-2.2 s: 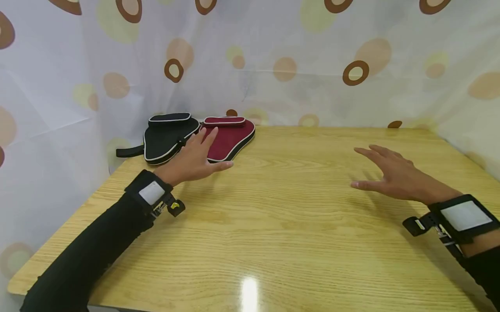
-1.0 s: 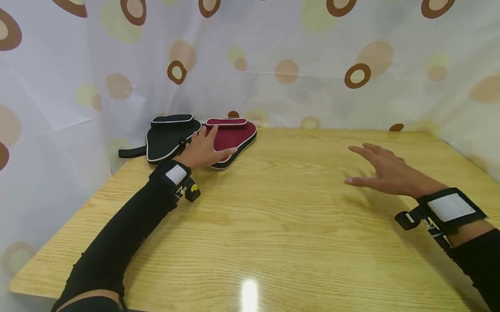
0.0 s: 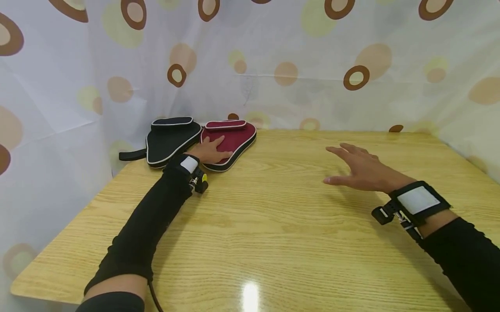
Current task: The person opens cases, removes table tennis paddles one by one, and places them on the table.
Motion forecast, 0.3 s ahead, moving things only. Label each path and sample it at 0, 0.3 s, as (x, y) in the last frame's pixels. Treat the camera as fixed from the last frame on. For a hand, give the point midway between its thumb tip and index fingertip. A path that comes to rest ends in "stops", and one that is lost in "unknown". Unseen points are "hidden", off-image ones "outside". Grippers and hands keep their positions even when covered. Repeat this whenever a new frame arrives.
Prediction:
right hand: (328, 164) (316, 160)

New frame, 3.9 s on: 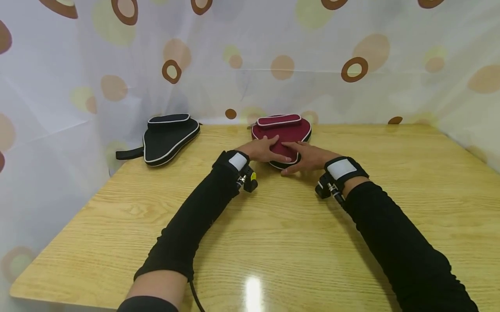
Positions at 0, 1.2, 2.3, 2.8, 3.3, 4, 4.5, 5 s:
red paddle case with white piping: (282, 139) (284, 147) (288, 155) (288, 159) stops
left hand: (288, 147) (290, 157) (294, 166) unknown
right hand: (287, 158) (292, 169) (297, 181) (298, 186) (299, 189) (288, 187) (282, 176) (283, 176)

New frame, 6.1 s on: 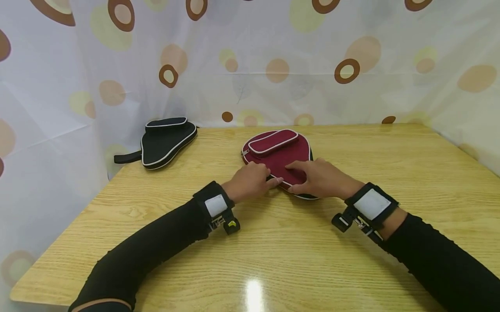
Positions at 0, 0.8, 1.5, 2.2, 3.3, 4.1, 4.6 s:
left hand: (277, 183) (281, 185) (283, 186) (287, 188) (277, 157) (273, 167) (276, 169)
right hand: (292, 178) (297, 180) (302, 180) (309, 179) (308, 174) (304, 168) (308, 165)

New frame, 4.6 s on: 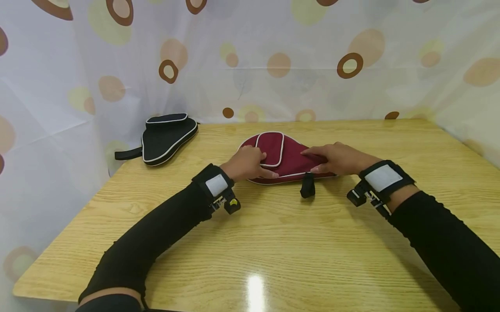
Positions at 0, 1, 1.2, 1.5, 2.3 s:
left hand: (277, 166) (275, 169) (275, 168) (275, 164) (252, 176)
right hand: (310, 162) (310, 159) (310, 158) (310, 155) (309, 151)

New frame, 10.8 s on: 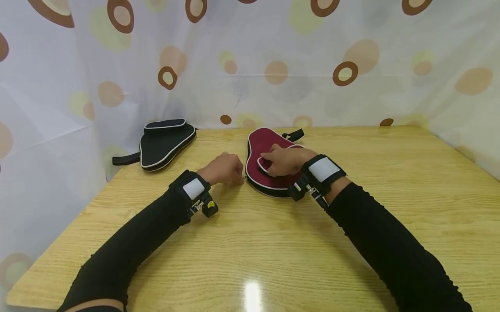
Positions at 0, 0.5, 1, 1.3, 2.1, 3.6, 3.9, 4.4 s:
right hand: (270, 163) (263, 164) (264, 168) (266, 170) (273, 172) (275, 157) (276, 158) (278, 161)

